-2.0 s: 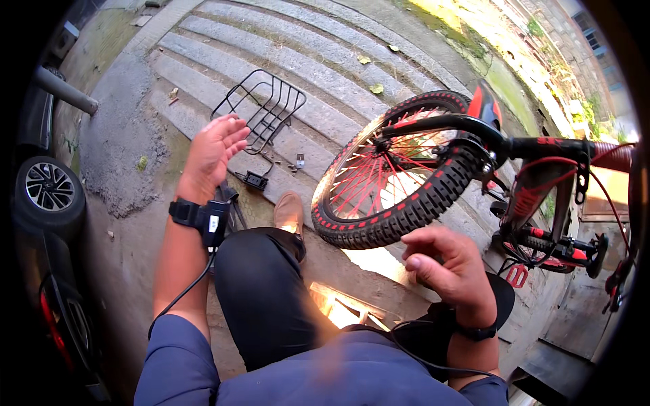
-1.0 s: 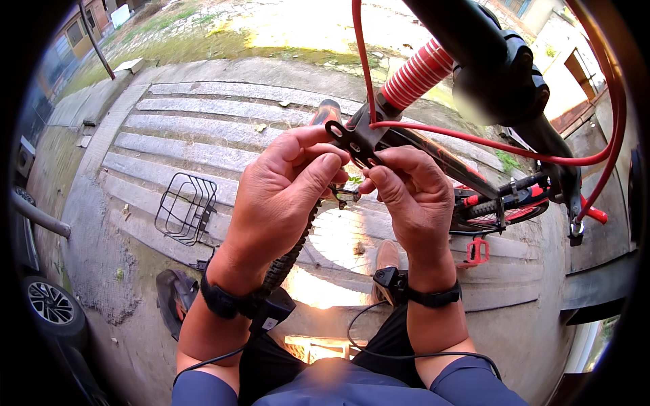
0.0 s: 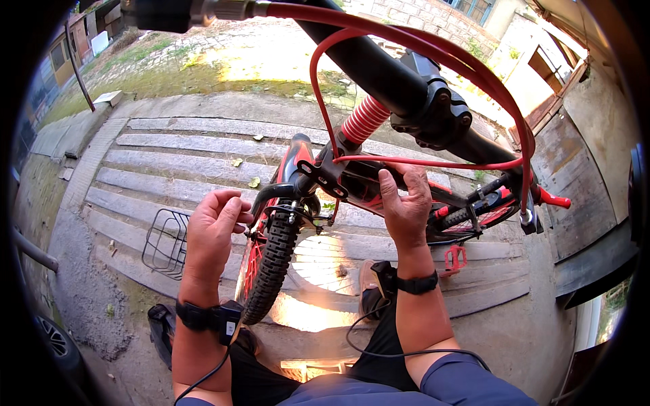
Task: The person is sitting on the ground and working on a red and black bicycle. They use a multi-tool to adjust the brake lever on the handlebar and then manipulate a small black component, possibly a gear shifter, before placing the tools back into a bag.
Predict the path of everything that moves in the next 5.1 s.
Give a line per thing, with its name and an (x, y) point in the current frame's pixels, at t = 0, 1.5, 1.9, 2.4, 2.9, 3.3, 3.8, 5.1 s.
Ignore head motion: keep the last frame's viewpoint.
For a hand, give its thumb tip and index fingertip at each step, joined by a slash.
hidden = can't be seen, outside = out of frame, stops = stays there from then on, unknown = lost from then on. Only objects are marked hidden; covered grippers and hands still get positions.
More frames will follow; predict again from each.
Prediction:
left hand: (235, 199)/(241, 194) (213, 201)/(216, 194) (211, 202)/(215, 196) (211, 202)/(216, 197) (210, 202)/(214, 197) (212, 202)/(215, 197) (213, 203)/(216, 199) (206, 202)/(211, 204)

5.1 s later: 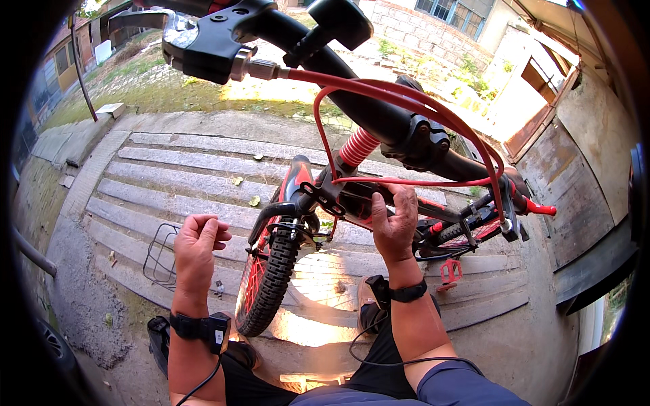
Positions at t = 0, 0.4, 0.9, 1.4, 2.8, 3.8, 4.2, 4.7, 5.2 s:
left hand: (211, 218)/(216, 220) (198, 213)/(209, 227) (200, 215)/(200, 219) (188, 211)/(197, 224) (187, 214)/(183, 223) (174, 213)/(185, 220) (183, 216)/(181, 216) (173, 213)/(179, 220) (90, 252)/(100, 251)
right hand: (376, 195)/(384, 187) (376, 195)/(384, 187) (376, 195)/(383, 184) (377, 194)/(383, 183) (377, 195)/(382, 182) (376, 198)/(384, 186) (377, 198)/(384, 187) (378, 196)/(385, 188) (394, 188)/(399, 171)

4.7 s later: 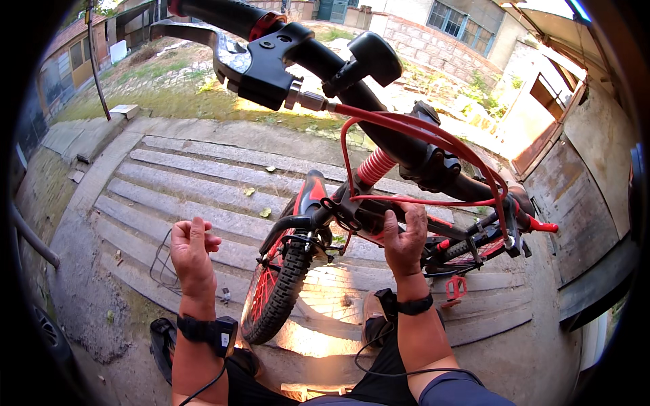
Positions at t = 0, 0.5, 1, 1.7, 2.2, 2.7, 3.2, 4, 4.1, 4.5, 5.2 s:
black folding multi-tool: hidden (197, 318) (197, 318) (205, 321) (210, 323) (194, 318) (235, 333) (364, 353) (360, 353) (337, 356) (309, 345)
left hand: (192, 218)/(197, 225) (103, 248)/(113, 248) (197, 327)/(200, 332) (211, 326)/(208, 315) (204, 326)/(201, 316) (200, 323)/(192, 312) (347, 337)/(327, 298) (371, 372)/(368, 343) (366, 374)/(362, 344) (337, 373)/(338, 347) (283, 349)/(321, 342)
right hand: (390, 211)/(397, 204) (405, 204)/(410, 189) (431, 194)/(436, 179) (463, 207)/(463, 187) (471, 208)/(470, 189) (396, 231)/(406, 208) (416, 344)/(417, 318) (415, 339)/(401, 343) (412, 338)/(399, 340) (384, 326)/(369, 328) (347, 320)/(327, 322)

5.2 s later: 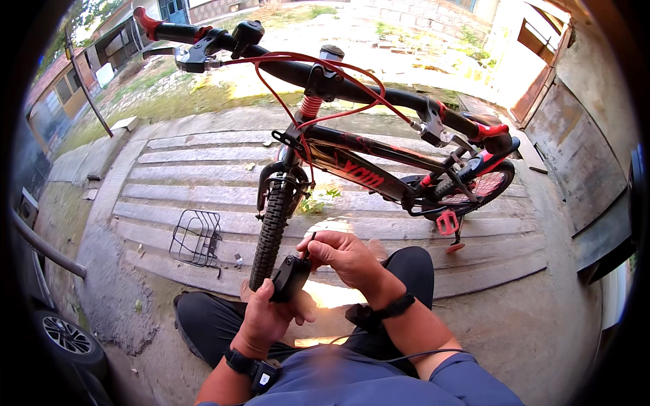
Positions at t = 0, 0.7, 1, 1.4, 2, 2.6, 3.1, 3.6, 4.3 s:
black folding multi-tool: (289, 278) (304, 285) (304, 277) (252, 226) (426, 65) (448, 68) (453, 62) (453, 63) (444, 58)
left hand: (261, 277)/(302, 276) (322, 308)/(300, 268) (313, 300)/(294, 266) (232, 235)/(224, 199) (438, 68)/(409, 25) (473, 76)/(428, 34) (477, 62)/(442, 36) (477, 70)/(440, 42) (467, 61)/(434, 44)
right hand: (312, 245)/(298, 250) (323, 254)/(316, 263) (330, 250)/(322, 258) (376, 195)/(354, 196) (418, 140)/(403, 146) (412, 137)/(399, 143) (414, 136)/(399, 143) (414, 132)/(399, 132) (409, 132)/(394, 136)

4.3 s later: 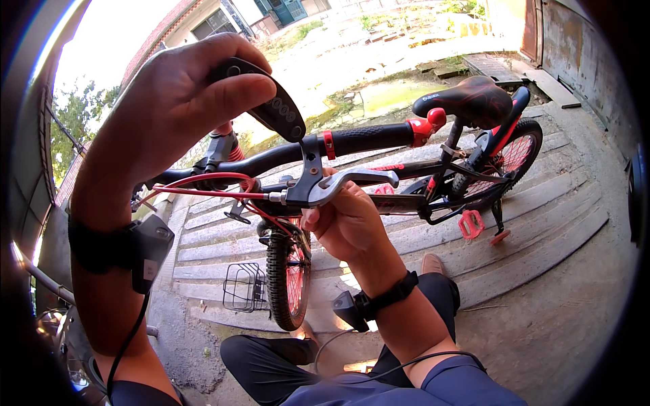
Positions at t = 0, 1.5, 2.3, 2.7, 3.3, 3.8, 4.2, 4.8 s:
black folding multi-tool: (260, 99) (275, 290) (272, 286) (280, 280) (284, 282) stops
left hand: (266, 91)/(260, 81) (266, 294)/(267, 285) (265, 292)/(261, 278) (279, 296)/(269, 280) (289, 299)/(276, 283) (294, 302)/(278, 284) stops
right hand: (333, 169)/(315, 182) (279, 290)/(276, 287) (286, 283)/(276, 270) (288, 276)/(280, 262) (292, 280)/(281, 262) (297, 283)/(282, 259) (301, 283)/(285, 257) (295, 283)/(281, 255)

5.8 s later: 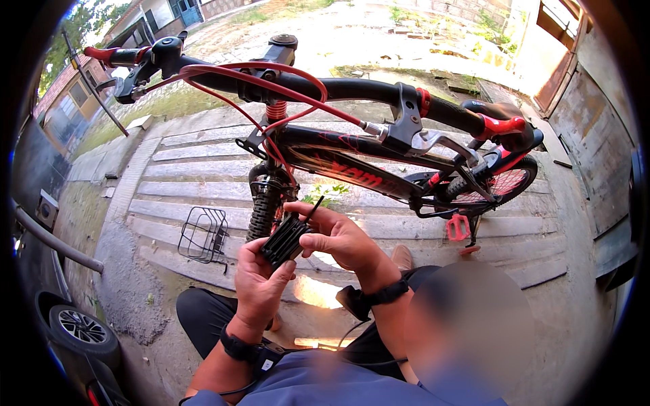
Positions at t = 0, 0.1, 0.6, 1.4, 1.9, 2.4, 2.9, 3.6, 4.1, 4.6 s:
black folding multi-tool: (285, 241) (285, 240) (283, 240) (277, 235) (283, 222) (285, 224) (287, 230) (307, 245) (296, 264) (288, 259)
left hand: (291, 263)/(271, 241) (291, 263)/(271, 241) (287, 262)/(270, 242) (278, 256)/(258, 229) (268, 240)/(256, 209) (272, 243)/(260, 212) (274, 242)/(269, 224) (288, 256)/(287, 246) (273, 243)/(282, 253) (268, 224)/(278, 238)
right hand: (303, 241)/(286, 206) (303, 242)/(286, 207) (299, 242)/(283, 207) (298, 239)/(283, 202) (305, 238)/(295, 189) (328, 216)/(309, 188) (313, 235)/(302, 188) (329, 224)/(299, 203) (313, 245)/(286, 221) (304, 249)/(292, 195)

